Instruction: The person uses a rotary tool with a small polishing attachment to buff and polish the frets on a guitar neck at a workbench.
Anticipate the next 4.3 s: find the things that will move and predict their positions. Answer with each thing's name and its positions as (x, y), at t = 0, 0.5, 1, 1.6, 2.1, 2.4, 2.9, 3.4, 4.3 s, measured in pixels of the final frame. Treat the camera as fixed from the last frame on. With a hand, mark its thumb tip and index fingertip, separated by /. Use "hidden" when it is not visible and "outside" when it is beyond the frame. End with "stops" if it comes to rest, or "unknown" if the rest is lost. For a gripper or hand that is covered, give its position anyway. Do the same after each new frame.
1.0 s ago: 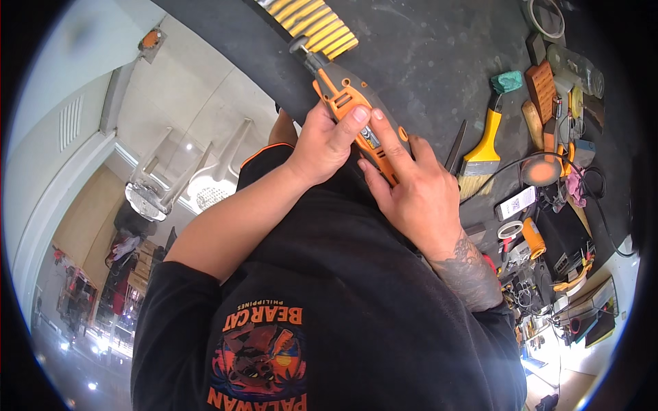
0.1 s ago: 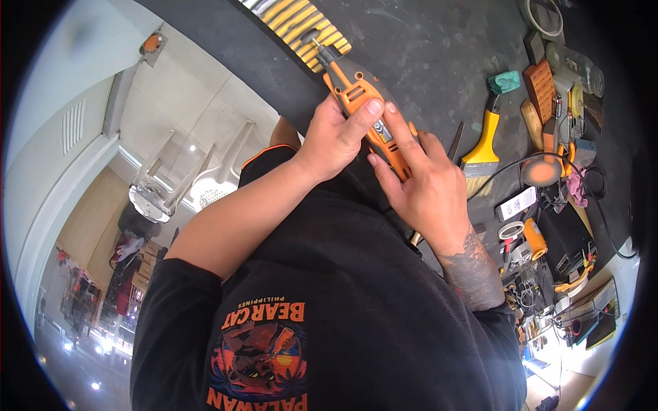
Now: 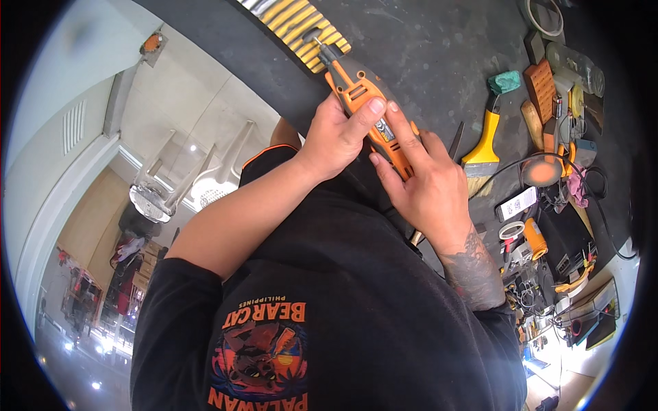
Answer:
orange rotary tool: (362, 97) (374, 91) (384, 88) (346, 120) (346, 118) (351, 113) (359, 106) (368, 101) (365, 117)
left hand: (376, 99)/(385, 101) (389, 92)/(396, 95) (402, 94)/(404, 98) (357, 122)/(371, 123) (359, 118)/(371, 119) (364, 114)/(374, 115) (373, 108)/(384, 110) (383, 103)/(390, 107) (381, 118)/(386, 119)
right hand: (381, 163)/(391, 103) (387, 156)/(400, 98) (389, 155)/(407, 98) (367, 182)/(370, 128) (366, 179)/(371, 124) (371, 176)/(377, 119) (379, 171)/(388, 113) (381, 166)/(392, 109) (380, 175)/(388, 124)

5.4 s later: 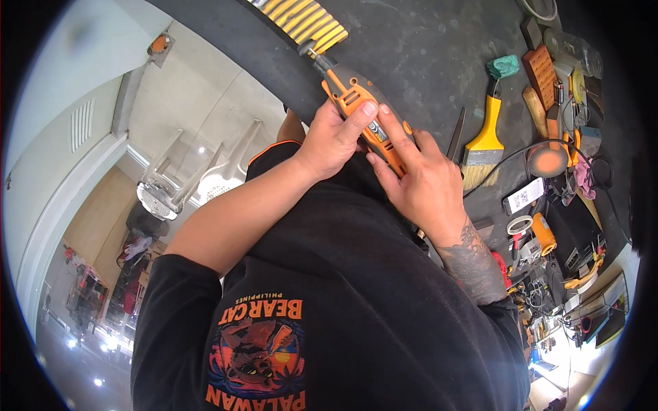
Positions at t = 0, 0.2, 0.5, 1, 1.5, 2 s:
orange rotary tool: (355, 104) (359, 100) (368, 95) (377, 89) (384, 83) (359, 110)
left hand: (368, 101)/(379, 105) (372, 99)/(383, 103) (381, 93)/(389, 98) (392, 88)/(396, 93) (402, 81)/(403, 88) (377, 108)/(384, 113)
right hand: (376, 163)/(379, 107) (379, 160)/(383, 105) (386, 156)/(394, 100) (391, 151)/(401, 94) (394, 145)/(408, 88) (379, 164)/(383, 112)

